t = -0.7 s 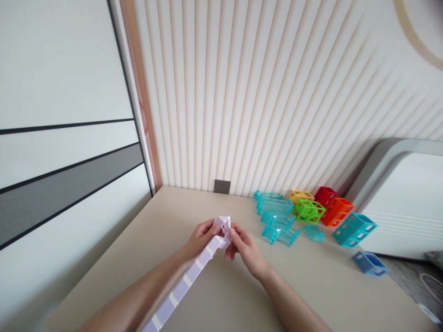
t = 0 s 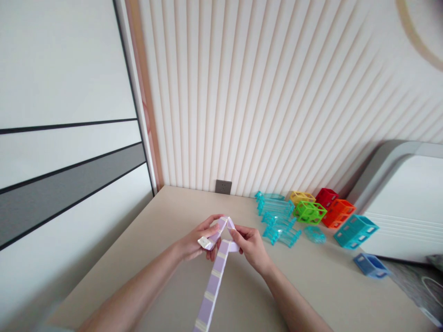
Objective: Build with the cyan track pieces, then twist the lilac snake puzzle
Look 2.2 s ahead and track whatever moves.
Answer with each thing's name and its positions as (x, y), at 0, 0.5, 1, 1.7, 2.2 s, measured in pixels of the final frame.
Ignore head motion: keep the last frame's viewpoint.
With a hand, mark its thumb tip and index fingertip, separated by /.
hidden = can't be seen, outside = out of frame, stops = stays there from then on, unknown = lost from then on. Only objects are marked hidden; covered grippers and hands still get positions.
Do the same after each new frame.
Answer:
lilac and white snake puzzle: (219, 263) (224, 259) (228, 240) (231, 222) (233, 221)
left hand: (220, 224)/(226, 219) (218, 231)/(229, 224) (224, 206)/(225, 201) (221, 168)/(223, 183) (221, 170)/(222, 175)
right hand: (231, 230)/(224, 233) (233, 223)/(230, 236) (231, 201)/(233, 215) (231, 202)/(231, 207) (232, 194)/(231, 208)

